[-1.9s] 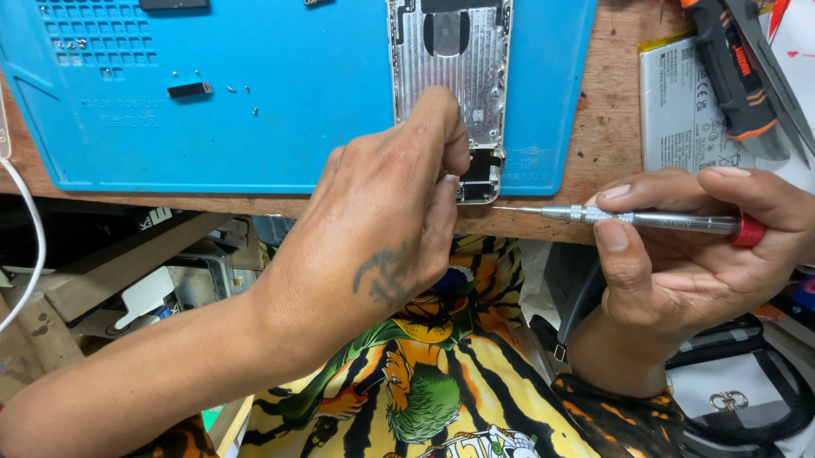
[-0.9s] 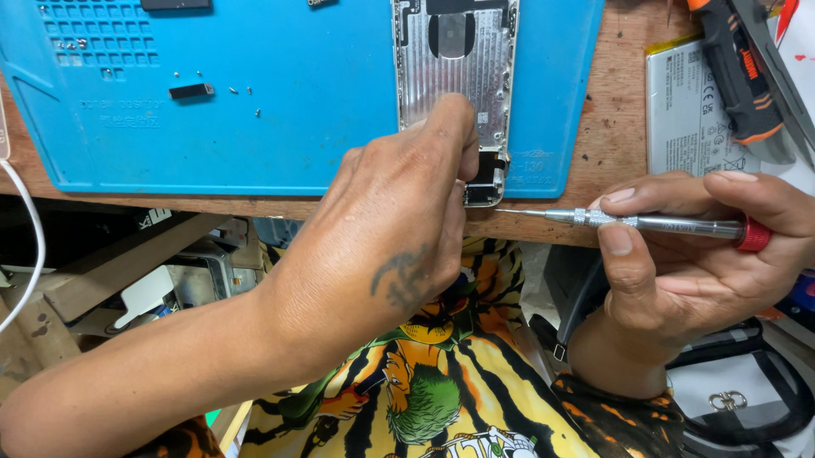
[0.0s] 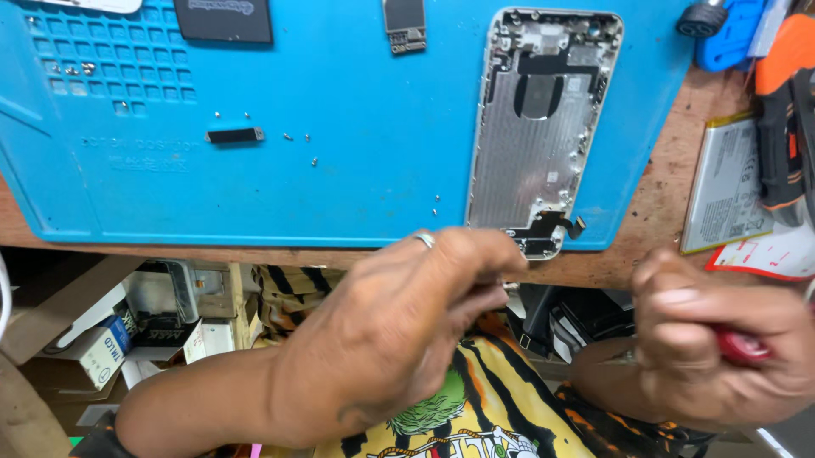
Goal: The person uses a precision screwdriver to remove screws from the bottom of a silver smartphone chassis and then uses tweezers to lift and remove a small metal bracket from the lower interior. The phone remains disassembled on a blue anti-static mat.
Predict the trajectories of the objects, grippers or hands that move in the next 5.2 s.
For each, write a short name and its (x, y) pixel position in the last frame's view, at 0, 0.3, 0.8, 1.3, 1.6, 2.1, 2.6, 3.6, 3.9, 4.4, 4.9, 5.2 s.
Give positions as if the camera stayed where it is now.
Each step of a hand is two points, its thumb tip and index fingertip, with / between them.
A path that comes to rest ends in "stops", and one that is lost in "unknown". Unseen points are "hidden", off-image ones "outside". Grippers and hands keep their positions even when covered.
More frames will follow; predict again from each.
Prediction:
silver smartphone chassis: (541, 134) (541, 134) (541, 134) (541, 138) (576, 130) (663, 210) (650, 282) (615, 341) (608, 349) (552, 184) (473, 153) (445, 150)
silver precision screwdriver with red cap: (732, 343) (602, 322) (624, 276) (620, 264) (629, 258) (629, 259) hidden hidden hidden (621, 264) (635, 265) (666, 287)
left hand: (499, 306)/(508, 263) (484, 296)/(517, 255) (464, 262)/(446, 156) (511, 235)/(463, 135) (499, 223)/(489, 172) (494, 250)/(490, 222) (486, 255)/(485, 246) (481, 263)/(477, 270) (482, 265)/(472, 277) (500, 265)/(436, 249) (483, 270)/(446, 227) (476, 258)/(439, 219)
right hand: (702, 326)/(738, 274) (515, 292)/(545, 269) (572, 240)/(592, 239) (569, 233)/(593, 230) (576, 228)/(605, 227) (589, 229)/(612, 236) (585, 248)/(598, 242) (578, 254)/(592, 247) (576, 253)/(590, 244) (585, 230)/(598, 218) (585, 223)/(610, 212) (601, 236)/(619, 232)

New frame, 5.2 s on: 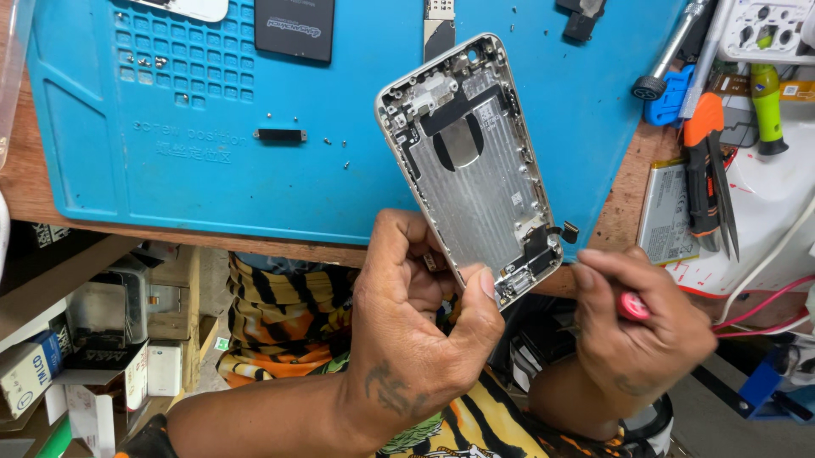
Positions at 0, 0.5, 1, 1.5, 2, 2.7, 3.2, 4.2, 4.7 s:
silver smartphone chassis: (479, 176) (569, 210) (636, 316) (639, 340) (618, 323) (626, 317) (615, 290) (613, 304) (628, 326)
silver precision screwdriver with red cap: (630, 304) (620, 330) hidden hidden hidden (633, 346) (618, 327) stops
left hand: (493, 273)/(458, 236) (510, 294)/(477, 274) (526, 316)/(513, 301) (530, 320)/(525, 311) (543, 329)/(514, 309) (544, 331)/(527, 303) (551, 323)/(521, 297) (543, 311)/(526, 295) (556, 331)/(535, 300)
right hand: (579, 259)/(594, 256) (568, 301)/(578, 293) (553, 300)/(567, 292) (550, 315)/(562, 302) (557, 324)/(566, 305) (584, 308)/(624, 263) (568, 314)/(585, 277) (573, 311)/(580, 284) (550, 287)/(586, 269)

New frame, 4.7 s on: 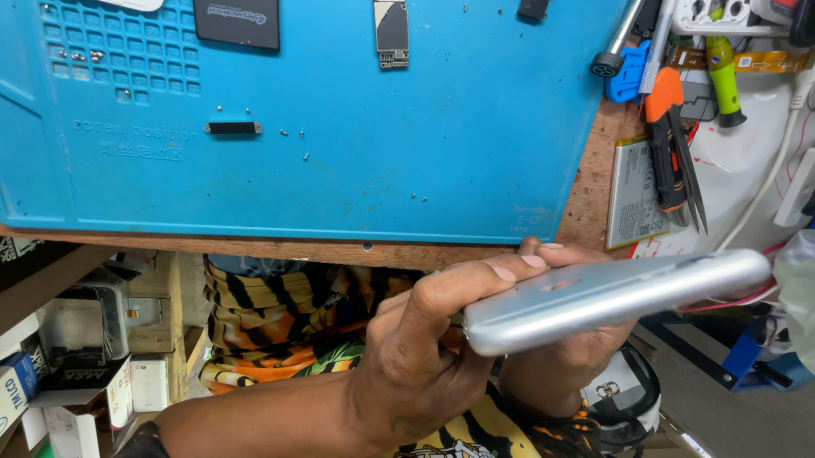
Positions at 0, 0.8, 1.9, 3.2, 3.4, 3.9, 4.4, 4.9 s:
silver smartphone chassis: (592, 299) (586, 273) (584, 304) (537, 226) (534, 224) (534, 222) (602, 363) (598, 387)
silver precision screwdriver with red cap: (584, 305) (582, 305) hidden (570, 295) (573, 296) (571, 292) hidden hidden
left hand: (522, 309)/(494, 277) (504, 290)/(487, 273) (494, 303)/(491, 278) (488, 290)/(468, 245) (491, 293)/(471, 248) (488, 286)/(464, 246) (521, 333)/(502, 299) (509, 325)/(515, 309)
right hand: (518, 267)/(553, 247) (541, 285)/(542, 260) (544, 297)/(558, 253) (517, 270)/(532, 246) (519, 272)/(528, 245) (512, 270)/(532, 238) (554, 305)/(564, 267) (559, 265)/(530, 264)

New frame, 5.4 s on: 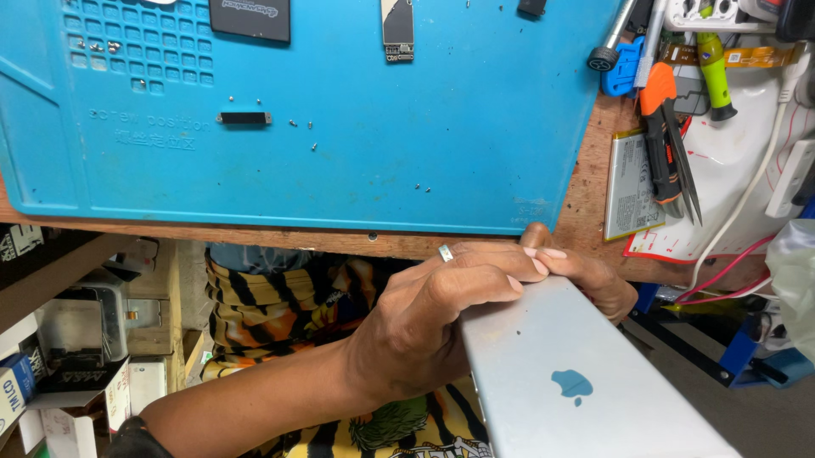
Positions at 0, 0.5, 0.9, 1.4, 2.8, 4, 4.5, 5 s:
silver smartphone chassis: (567, 363) (589, 370) (589, 367) (588, 242) (483, 155) (479, 170) (487, 175) (482, 171)
left hand: (527, 316)/(501, 281) (505, 305)/(511, 290) (486, 308)/(510, 291) (496, 276)/(485, 240) (508, 260)/(473, 221) (495, 266)/(478, 208) (500, 268)/(489, 236) (497, 266)/(486, 221)
right hand: (556, 269)/(529, 271) (550, 253)/(532, 265) (557, 269)/(538, 250) (528, 271)/(539, 257) (534, 280)/(537, 237) (525, 279)/(536, 227) (525, 274)/(532, 232) (530, 267)/(530, 225)

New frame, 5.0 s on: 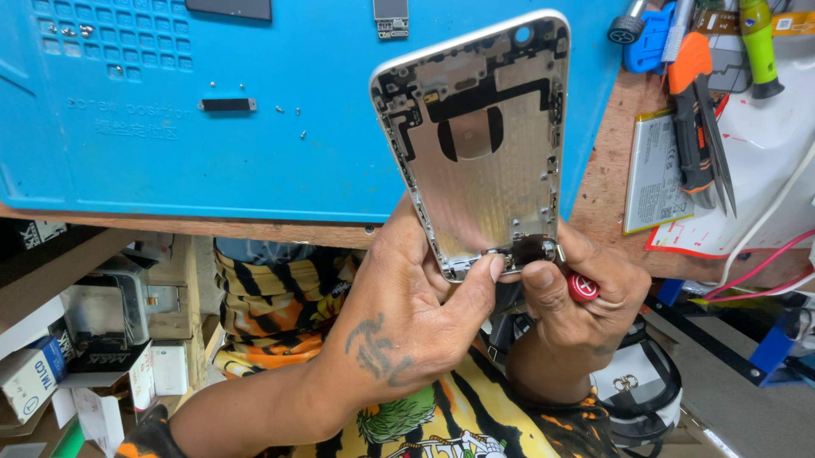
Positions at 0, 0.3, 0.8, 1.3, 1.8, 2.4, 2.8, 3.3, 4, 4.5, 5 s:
silver smartphone chassis: (484, 159) (481, 166) (490, 174) (485, 166) (487, 168) (480, 180) (471, 173) (467, 168) (383, 151) (242, 147) (212, 114)
silver precision screwdriver with red cap: (581, 285) (580, 288) (580, 288) (579, 287) (577, 282) (571, 284) (578, 278) (576, 280) (615, 292) (600, 264) (562, 227)
left hand: (498, 262)/(487, 213) (496, 268)/(496, 236) (496, 272)/(503, 248) (495, 264)/(503, 238) (496, 263)/(504, 237) (492, 266)/(503, 245) (492, 264)/(501, 250) (495, 260)/(503, 244) (454, 265)/(459, 240) (365, 251)/(357, 222) (324, 216)/(332, 198)
right hand: (535, 263)/(537, 218) (531, 266)/(534, 227) (537, 263)/(536, 223) (523, 265)/(534, 215) (524, 260)/(533, 224) (517, 258)/(522, 225) (524, 255)/(527, 218) (519, 256)/(525, 214) (677, 299)/(686, 238) (624, 293)/(687, 270) (536, 212)/(628, 225)

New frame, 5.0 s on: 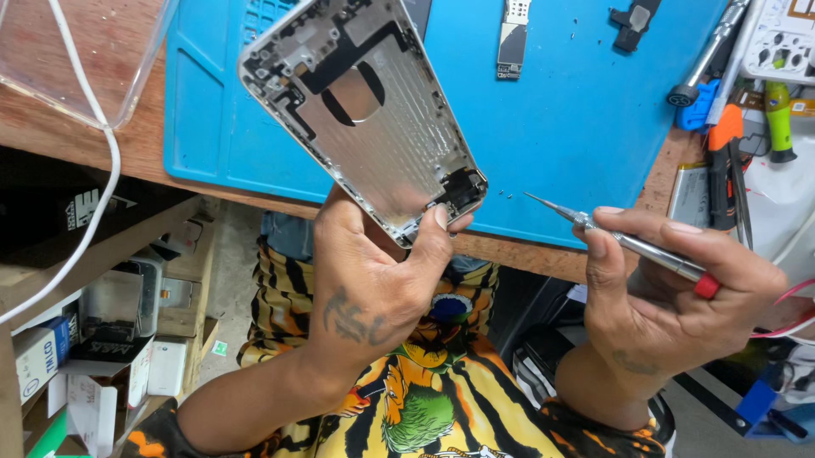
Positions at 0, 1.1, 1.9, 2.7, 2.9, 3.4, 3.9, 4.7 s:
silver smartphone chassis: (372, 121) (410, 136) (410, 141) (416, 146) (422, 151) (421, 158) (422, 161) (423, 166)
silver precision screwdriver with red cap: (627, 242) (570, 283) (565, 287) (552, 303) (546, 309) (547, 305) (545, 304) (552, 313)
left hand: (444, 212)/(450, 198) (460, 230)/(448, 221) (465, 233)/(463, 228) (465, 232)/(461, 223) (469, 228)/(472, 226) (474, 231)/(478, 231) stops
right hand: (604, 229)/(684, 243) (565, 284)/(649, 321) (563, 283)/(649, 328) (537, 293)/(621, 338) (529, 306)/(594, 330) (543, 317)/(597, 335) (544, 319)/(594, 328) (545, 328)/(587, 320)

